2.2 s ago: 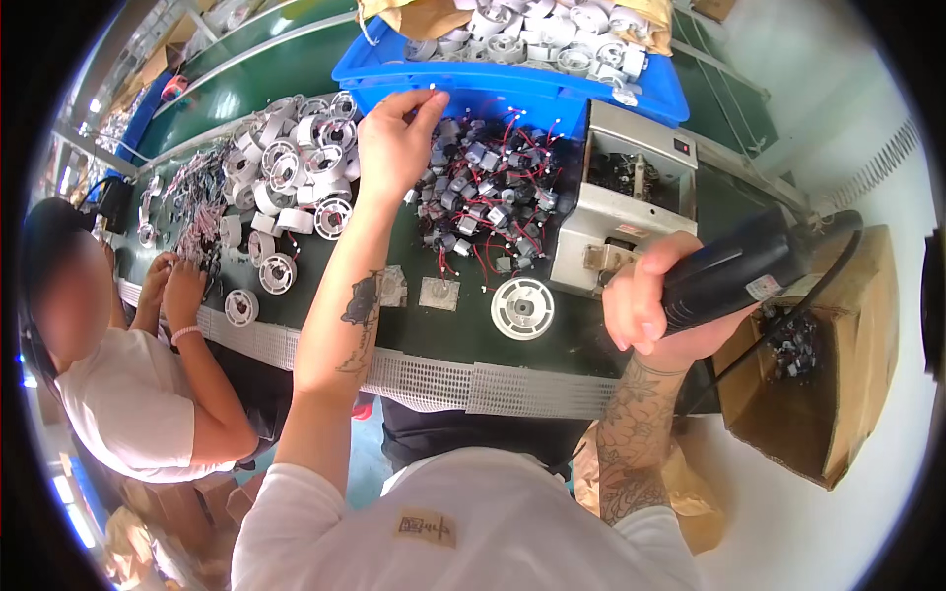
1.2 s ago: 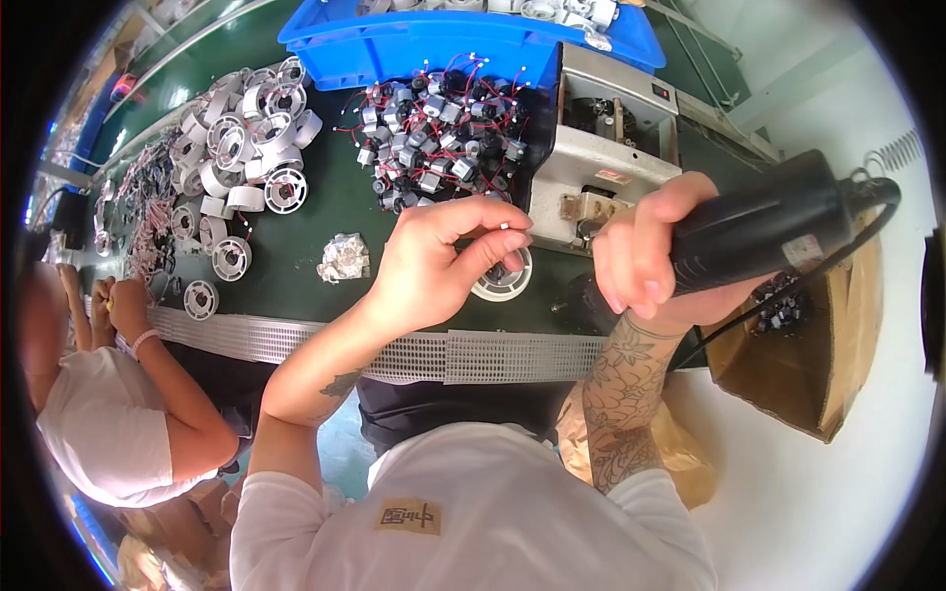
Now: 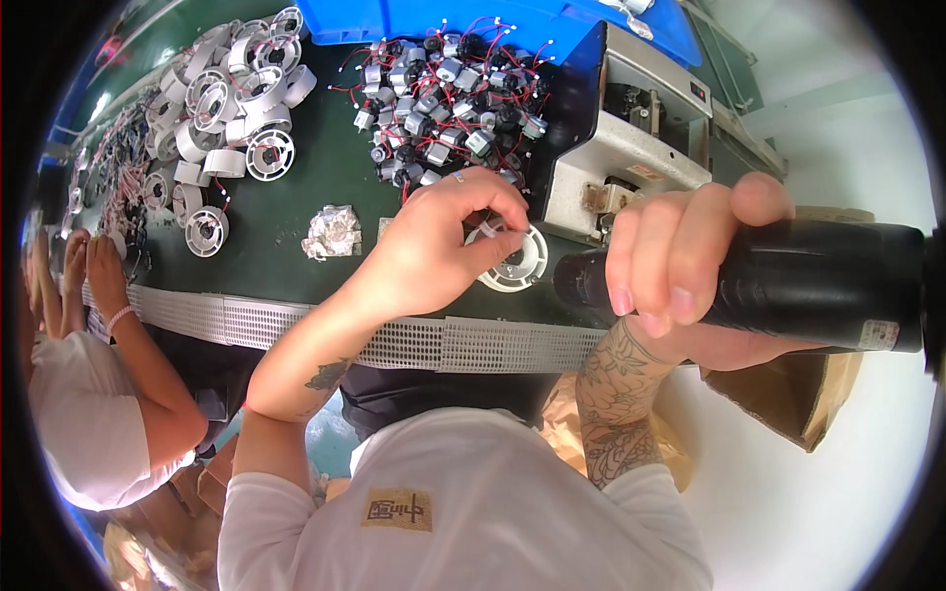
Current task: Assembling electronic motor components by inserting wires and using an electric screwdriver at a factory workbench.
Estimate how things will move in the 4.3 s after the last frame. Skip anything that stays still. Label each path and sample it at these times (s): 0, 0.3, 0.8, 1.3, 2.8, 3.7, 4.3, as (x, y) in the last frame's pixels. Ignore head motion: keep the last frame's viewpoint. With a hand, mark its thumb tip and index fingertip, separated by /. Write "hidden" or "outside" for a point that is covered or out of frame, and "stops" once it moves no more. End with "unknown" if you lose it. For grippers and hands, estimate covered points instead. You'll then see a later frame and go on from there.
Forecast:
black electric screwdriver: (769, 281) (761, 274) (753, 280) (735, 315) (705, 237) (794, 192) (879, 240)
left hand: (515, 244)/(516, 220) (517, 241)/(521, 212) (512, 242)/(524, 214) (519, 245)/(534, 219) outside (724, 284)/(742, 169) (614, 131)/(620, 101)
right hand: (836, 331)/(749, 186) (809, 326)/(692, 202) (776, 312)/(665, 241) (718, 338)/(630, 288) (773, 279)/(630, 206) outside/(789, 561) unknown

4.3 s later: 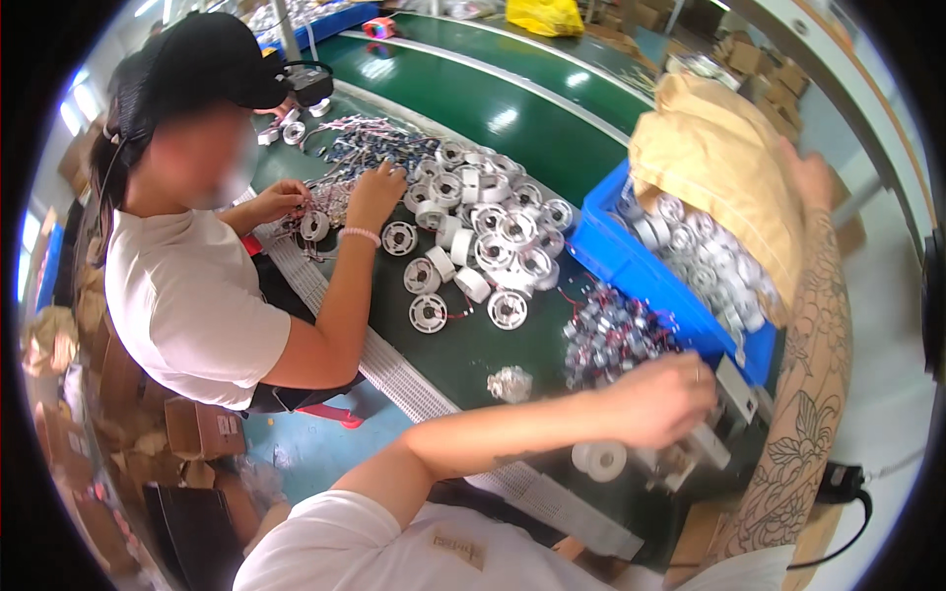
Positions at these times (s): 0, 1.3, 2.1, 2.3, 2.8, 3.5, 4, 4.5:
large tan sack of plastic housings: (720, 170) (719, 213) (742, 229) (740, 231) (713, 226) (749, 207) (703, 236) (715, 221)
left hand: (693, 421)/(704, 407) (724, 310)/(724, 269) (732, 275)/(716, 269) (747, 126)/(720, 97) (694, 155)/(677, 138) (743, 72)/(742, 74) (682, 141)/(669, 138) (664, 182)/(636, 168)
right hand: (780, 138)/(808, 158) (770, 147)/(771, 174) (786, 211)/(785, 212) (752, 231)/(754, 237) (781, 259)/(783, 267) (824, 222)/(815, 226) (788, 250)/(781, 251) (780, 251)/(761, 252)

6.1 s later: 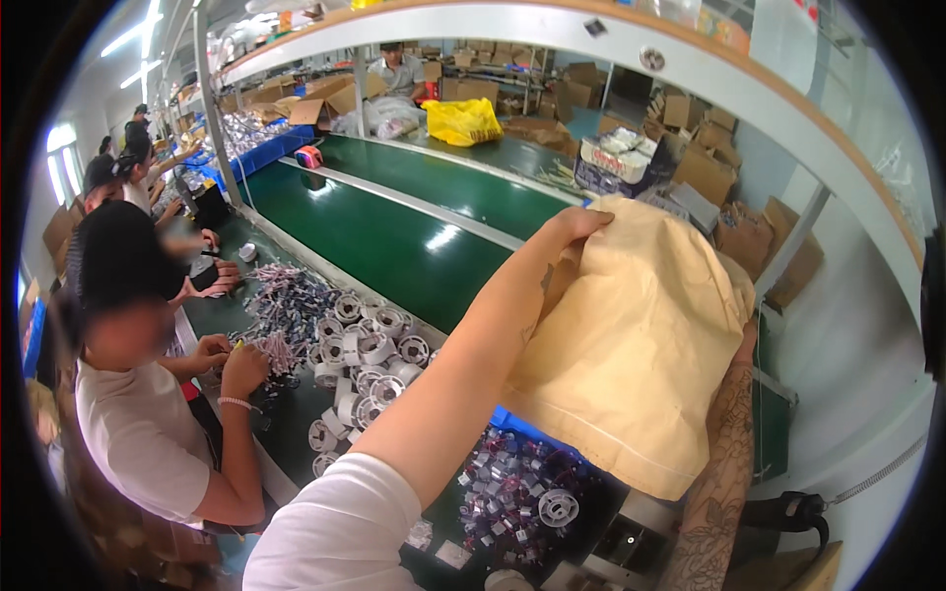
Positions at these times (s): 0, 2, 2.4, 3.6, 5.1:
large tan sack of plastic housings: (628, 340) (655, 310) (674, 285) (690, 256) (650, 294)
left hand: (613, 212)/(605, 231) (622, 146)/(616, 155) (606, 98)/(613, 92) (602, 60)/(583, 26) (607, 165)/(581, 171)

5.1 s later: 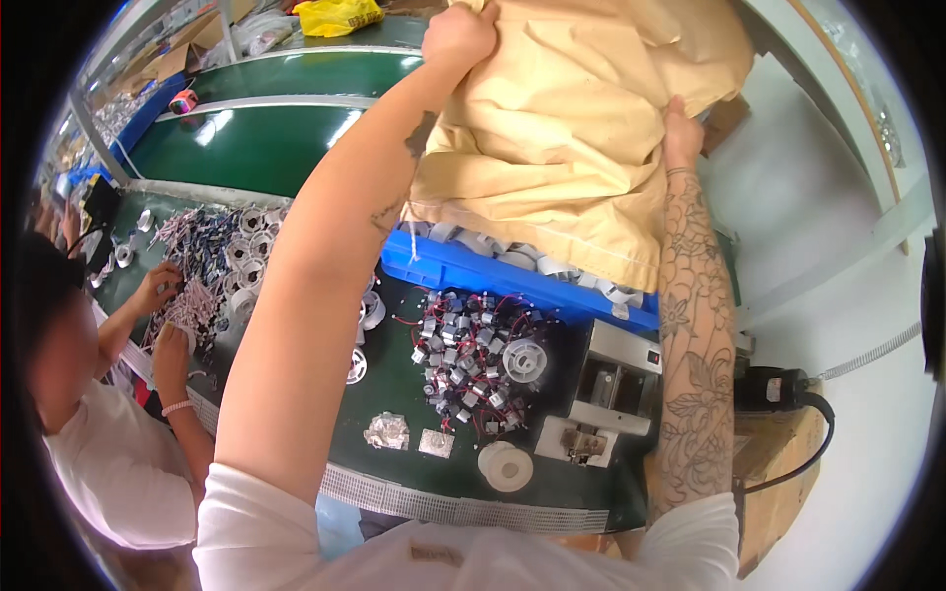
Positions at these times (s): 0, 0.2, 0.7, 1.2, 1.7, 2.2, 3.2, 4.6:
black electric screwdriver: (754, 390) (754, 390) (754, 390) (754, 390) (754, 390) (754, 390) hidden (761, 476)
large tan sack of plastic housings: (562, 126) (562, 139) (564, 107) (546, 132) (539, 131) (533, 131) (564, 110) (573, 181)
left hand: (496, 4)/(468, 16) (506, 45)/(481, 51) (473, 34)/(459, 48) (473, 57)/(486, 77) unknown

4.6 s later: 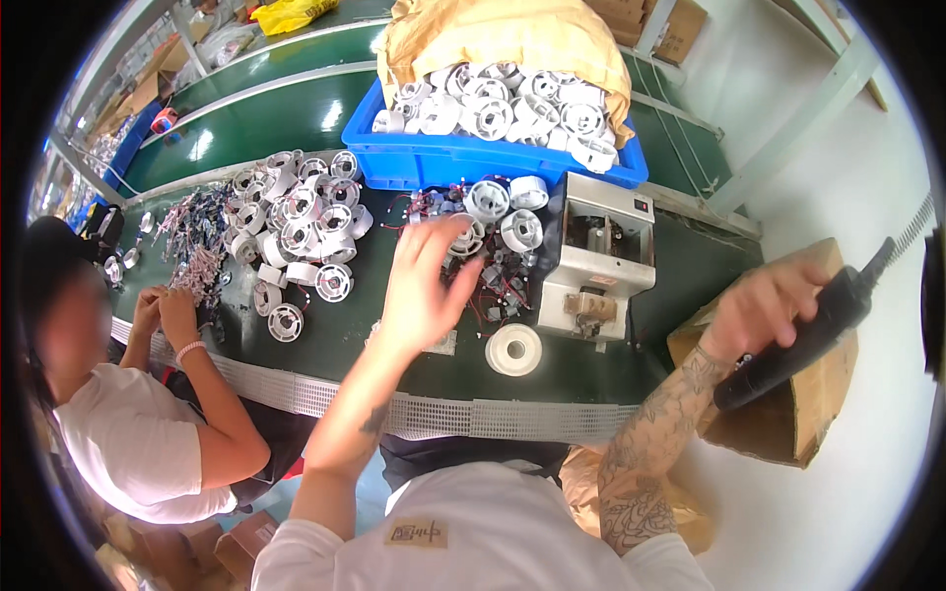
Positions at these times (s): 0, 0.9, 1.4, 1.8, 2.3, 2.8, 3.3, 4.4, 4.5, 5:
black electric screwdriver: (798, 340) (731, 285) (693, 314) (680, 312) (673, 326) (681, 323) (698, 294) (712, 312) (708, 312) (695, 332)
round white plastic housing: (466, 236) (462, 236) (461, 236) (527, 350) (519, 349) stops
left hand: (471, 263)/(465, 225) (433, 236)/(428, 219) (482, 254)/(469, 203) (539, 378)/(522, 355) (508, 365)/(528, 329) (509, 272)/(506, 268) (521, 336)/(508, 332) (524, 340)/(514, 330) (521, 336)/(513, 324) (523, 343)/(525, 323)
right hand: (829, 314)/(822, 257) (832, 348)/(712, 231) (757, 361)/(655, 278) (739, 342)/(644, 273) (729, 347)/(631, 299) (723, 352)/(652, 296) (766, 335)/(648, 258) (765, 380)/(671, 262) (769, 381)/(666, 265) (734, 370)/(601, 283)

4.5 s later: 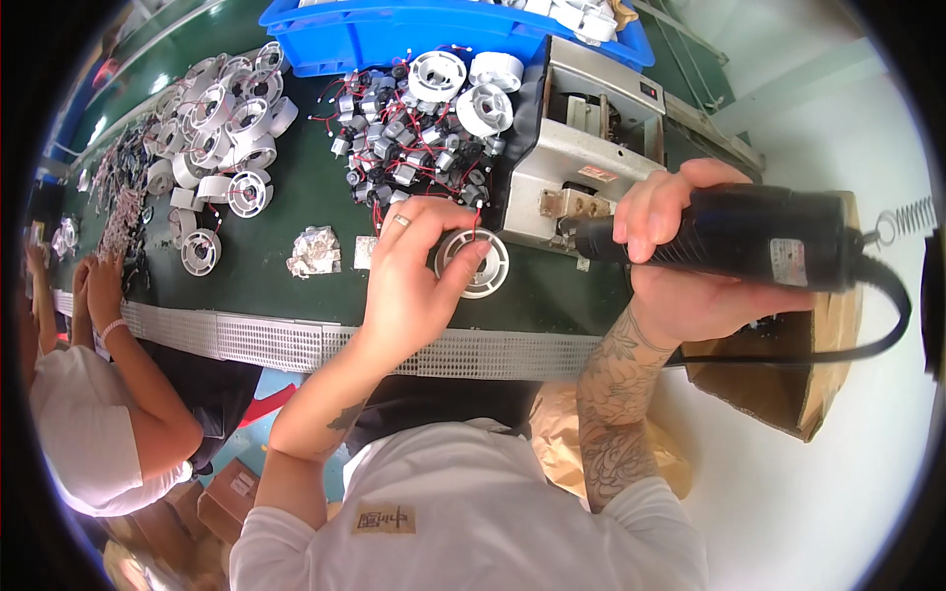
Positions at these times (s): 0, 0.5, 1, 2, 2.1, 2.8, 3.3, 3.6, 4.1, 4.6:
black electric screwdriver: (724, 236) (685, 252) (661, 258) (690, 231) (676, 230) (656, 210) (668, 221) (662, 222) (662, 207) (674, 205)
round white plastic housing: (473, 263) (476, 261) (478, 263) (266, 112) (180, 88) hidden hidden hidden hidden hidden
small motor with red wire: (473, 263) (477, 261) (479, 263) (269, 112) (181, 87) hidden hidden hidden hidden hidden
round white plastic housing: (438, 77) (438, 77) (438, 77) (438, 77) (438, 77) (440, 71) (481, 264) stops
small motor with red wire: hidden hidden hidden hidden hidden hidden hidden hidden (399, 192) (478, 257)
left hand: (480, 246)/(468, 230) (482, 256)/(485, 230) (488, 257)/(489, 232) (302, 131)/(254, 90) (206, 80)/(167, 78) (450, 111)/(446, 52) (501, 296)/(476, 221) (372, 261)/(396, 221) (390, 173)/(382, 162) (478, 239)/(480, 220)
right hand: (813, 344)/(702, 154) (812, 333)/(622, 145) (802, 338)/(596, 157) (788, 249)/(666, 199) (777, 240)/(643, 199) (748, 220)/(592, 191) (763, 240)/(613, 198) (768, 239)/(611, 195) (760, 224)/(600, 181) (765, 229)/(609, 181)

